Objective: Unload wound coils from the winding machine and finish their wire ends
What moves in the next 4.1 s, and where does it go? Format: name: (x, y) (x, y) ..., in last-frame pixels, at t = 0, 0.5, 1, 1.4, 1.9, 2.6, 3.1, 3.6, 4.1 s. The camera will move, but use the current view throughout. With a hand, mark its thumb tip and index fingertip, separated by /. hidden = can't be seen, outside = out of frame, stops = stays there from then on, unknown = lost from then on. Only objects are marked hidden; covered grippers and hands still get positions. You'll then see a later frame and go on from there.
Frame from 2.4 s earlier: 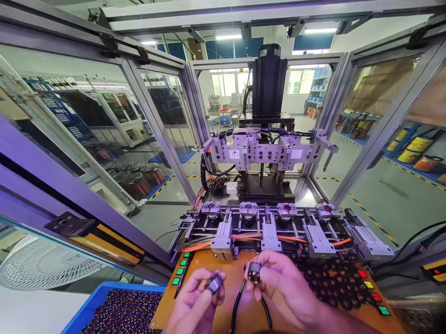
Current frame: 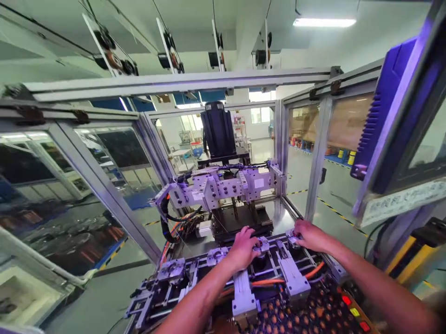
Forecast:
copper-wound stator coil: (259, 244) (238, 274) outside outside outside outside outside outside outside
copper-wound stator coil: (297, 236) (281, 262) (250, 315) outside outside outside outside outside outside
left hand: (259, 255)/(262, 246) (265, 252)/(266, 247) outside outside outside outside outside outside outside

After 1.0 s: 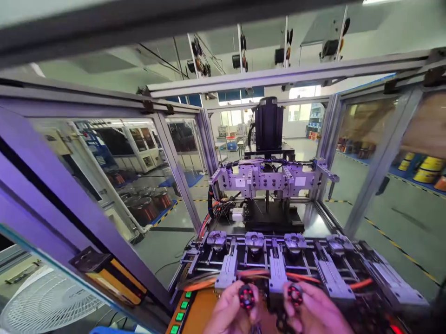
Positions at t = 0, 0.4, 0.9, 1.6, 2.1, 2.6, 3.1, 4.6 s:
copper-wound stator coil: (246, 297) outside outside outside outside outside outside outside
copper-wound stator coil: (294, 293) outside outside outside outside outside outside outside
left hand: (240, 297)/(250, 299) outside outside outside outside outside outside outside

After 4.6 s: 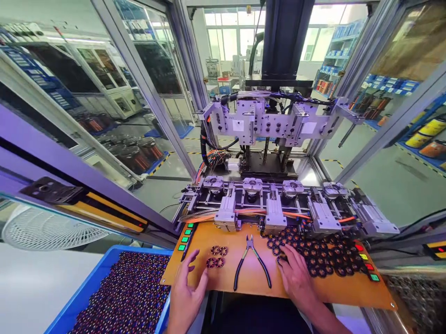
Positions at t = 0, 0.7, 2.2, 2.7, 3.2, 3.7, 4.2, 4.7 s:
unwound black stator core: (283, 258) (237, 272) hidden (213, 184) stops
unwound black stator core: hidden hidden hidden hidden hidden hidden (293, 254) (266, 271)
left hand: (207, 267)/(199, 251) (242, 282)/(243, 259) unknown
right hand: (283, 264)/(277, 263) (246, 282)/(239, 280) (214, 179)/(211, 184) (222, 188)/(213, 189) (235, 214)/(225, 204) (304, 267)/(295, 255) (294, 262)/(287, 260) (272, 280)/(266, 279)

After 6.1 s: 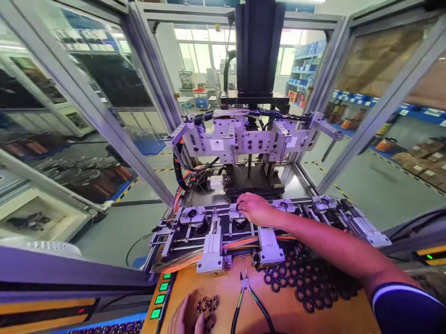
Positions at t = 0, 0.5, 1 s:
right hand: (240, 211)/(240, 214) (250, 214)/(239, 213) (270, 228)/(252, 218)

